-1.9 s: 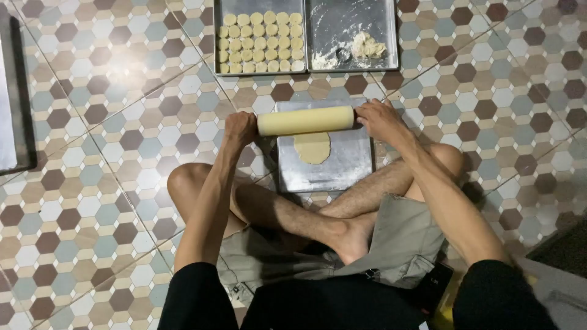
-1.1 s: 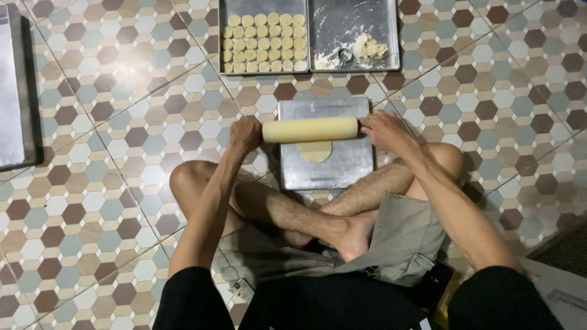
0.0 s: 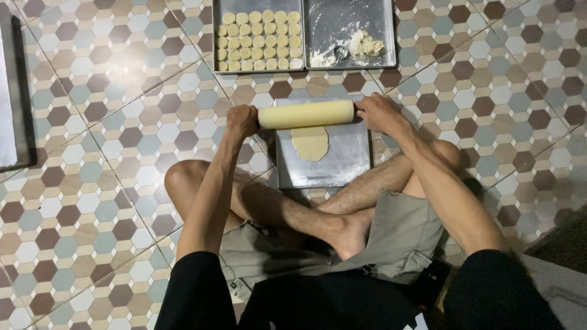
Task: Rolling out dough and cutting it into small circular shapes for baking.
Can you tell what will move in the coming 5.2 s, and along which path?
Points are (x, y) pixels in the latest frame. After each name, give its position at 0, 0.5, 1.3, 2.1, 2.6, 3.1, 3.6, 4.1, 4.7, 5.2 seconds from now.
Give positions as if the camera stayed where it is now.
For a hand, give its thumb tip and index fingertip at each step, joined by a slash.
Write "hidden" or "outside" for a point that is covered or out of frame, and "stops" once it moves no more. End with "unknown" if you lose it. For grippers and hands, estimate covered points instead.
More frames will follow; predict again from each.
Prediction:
pale yellow rolling pin: (305, 115) (307, 158) (307, 156) (304, 159) (304, 113) (303, 145) (301, 112) (307, 135) (306, 156) (305, 110)
left hand: (254, 120)/(248, 118) (253, 162)/(248, 160) (254, 158)/(248, 156) (250, 166)/(245, 162) (251, 116)/(246, 114) (247, 152)/(241, 148) (247, 120)/(239, 115) (251, 137)/(247, 135) (250, 162)/(245, 158) (252, 115)/(247, 112)
right hand: (359, 112)/(355, 108) (363, 157)/(357, 152) (362, 156)/(358, 152) (360, 157)/(355, 153) (358, 113)/(355, 109) (359, 143)/(358, 138) (360, 112)/(359, 108) (361, 134)/(356, 130) (361, 156)/(357, 152) (357, 108)/(352, 103)

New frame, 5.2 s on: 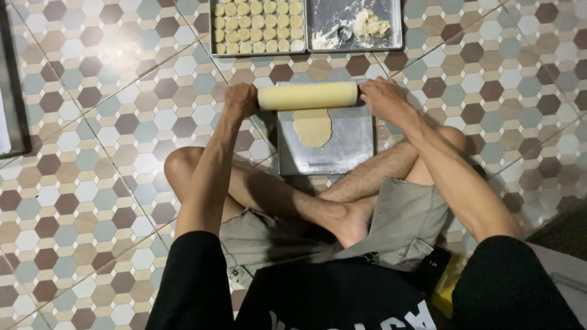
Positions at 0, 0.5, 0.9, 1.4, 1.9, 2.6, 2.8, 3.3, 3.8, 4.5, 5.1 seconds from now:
pale yellow rolling pin: (307, 96) (339, 70) (402, 36) (388, 38) (394, 38) (390, 39) (391, 38) (386, 38) (321, 99) (314, 134) (317, 101)
flat piece of dough: (312, 124) (312, 124) (312, 124) (323, 118) (323, 120) (325, 119) (327, 117) (324, 111) (320, 117) (320, 117) (323, 106)
left hand: (253, 101)/(247, 98) (276, 28)/outside (318, 119)/(303, 98) (308, 105)/(305, 101) (311, 113)/(309, 106) (318, 115)/(319, 104) (324, 107)/(326, 101) (323, 130)/(324, 126) (321, 165)/(324, 143) (258, 141)/(254, 132) (260, 104)/(253, 103)
right hand: (362, 95)/(357, 89) (378, 113)/(378, 97) (388, 98)/(396, 96) (386, 100)/(395, 97) (386, 98)/(394, 97) (387, 99)/(394, 98) (387, 99)/(393, 98) (385, 98)/(392, 98) (372, 129)/(367, 117) (373, 136)/(368, 130) (372, 99)/(365, 90)

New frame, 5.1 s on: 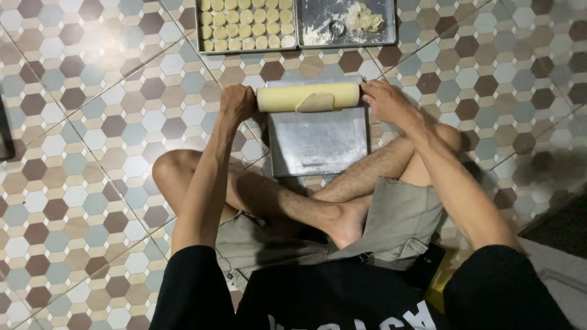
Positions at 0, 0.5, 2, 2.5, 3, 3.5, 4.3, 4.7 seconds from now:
pale yellow rolling pin: (308, 97) (309, 143) (307, 138) (305, 96) (306, 136) (307, 127) (311, 137) (304, 105)
flat piece of dough: (315, 103) (317, 141) (315, 130) (313, 95) (314, 131) (313, 134) (319, 131) (312, 112)
left hand: (250, 101)/(244, 100) (252, 147)/(244, 147) (253, 141)/(243, 141) (250, 98)/(242, 98) (251, 141)/(244, 140) (251, 130)/(245, 128) (258, 148)/(250, 144) (252, 118)/(241, 114)
right hand: (364, 95)/(357, 85) (364, 142)/(360, 136) (363, 136)/(358, 131) (360, 93)/(357, 91) (363, 134)/(359, 131) (361, 127)/(360, 125) (367, 133)/(364, 129) (360, 104)/(357, 103)

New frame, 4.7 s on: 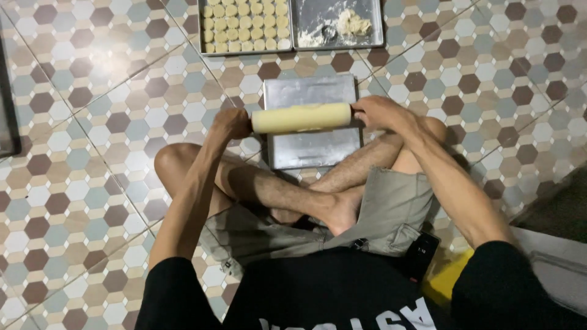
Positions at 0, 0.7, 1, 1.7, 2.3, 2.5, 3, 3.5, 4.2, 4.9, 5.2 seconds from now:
pale yellow rolling pin: (302, 118) (295, 109) (299, 129) (298, 110) (300, 128) (299, 148) (298, 110) (296, 104) (301, 144) (295, 96) (295, 107)
flat piece of dough: (309, 125) (304, 116) (305, 125) (305, 117) (307, 126) (309, 148) (306, 117) (303, 109) (310, 143) (303, 101) (303, 111)
left hand: (250, 130)/(239, 127) (242, 117)/(234, 113) (244, 135)/(238, 132) (244, 117)/(237, 114) (247, 132)/(242, 132) (248, 147)/(241, 147) (245, 116)/(238, 114) (242, 109)/(236, 112) (250, 151)/(241, 146) (244, 103)/(234, 100) (242, 115)/(234, 116)
right hand: (356, 117)/(354, 116) (350, 104)/(345, 100) (354, 126)/(349, 122) (350, 104)/(346, 101) (354, 126)/(349, 123) (356, 147)/(352, 144) (350, 105)/(347, 102) (348, 100)/(345, 96) (356, 142)/(353, 138) (348, 90)/(343, 84) (348, 102)/(343, 94)

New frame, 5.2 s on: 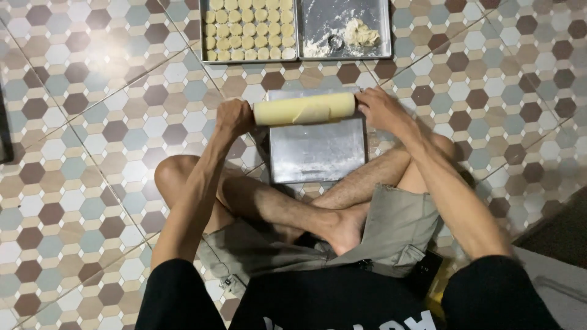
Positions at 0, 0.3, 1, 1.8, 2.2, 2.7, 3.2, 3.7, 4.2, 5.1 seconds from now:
pale yellow rolling pin: (305, 109) (308, 144) (304, 101) (307, 138) (307, 137) (306, 138) (305, 138) (305, 137) (311, 113) (330, 81)
flat piece of dough: (313, 113) (316, 150) (314, 100) (317, 140) (322, 138) (323, 138) (326, 140) (320, 147) (318, 136) (318, 132)
left hand: (249, 114)/(241, 115) (250, 146)/(243, 147) (250, 102)/(244, 105) (271, 141)/(270, 113) (312, 144)/(316, 125) (316, 148)/(315, 131) (315, 146)/(321, 140) (312, 147)/(316, 149) (312, 139)/(313, 140) (303, 139)/(305, 133)
right hand: (360, 106)/(354, 97) (364, 145)/(357, 137) (357, 101)/(353, 94) (362, 141)/(357, 135) (361, 142)/(357, 134) (360, 139)/(354, 132) (359, 140)/(356, 135) (359, 146)/(355, 136) (361, 141)/(364, 149) (374, 125)/(373, 133)

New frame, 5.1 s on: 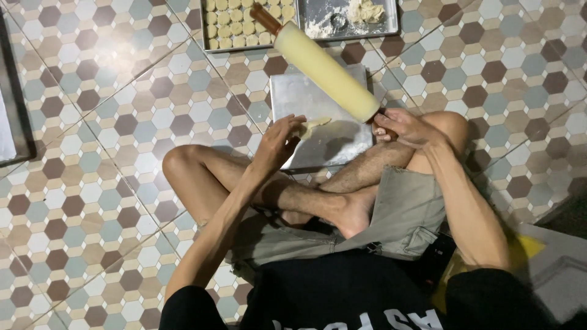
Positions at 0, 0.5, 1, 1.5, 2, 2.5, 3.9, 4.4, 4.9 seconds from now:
pale yellow rolling pin: (327, 72) (343, 53) (319, 97) (311, 134) (312, 136) (312, 118) (310, 98) (312, 141) (310, 91)
left hand: (302, 134)/(303, 128) (316, 115)/(316, 108) (288, 121)/(287, 120) (253, 148)/(253, 124) (254, 137)/(253, 136) (254, 121)/(252, 120) (251, 104)/(250, 104) (256, 144)/(252, 144) (253, 94)/(250, 93)
right hand: (375, 115)/(375, 124) (378, 110)/(388, 120) (371, 129)/(366, 124) (366, 135)/(355, 123) (364, 135)/(358, 127) (367, 116)/(364, 113) (363, 97)/(360, 91) (370, 141)/(368, 131) (370, 92)/(366, 82)

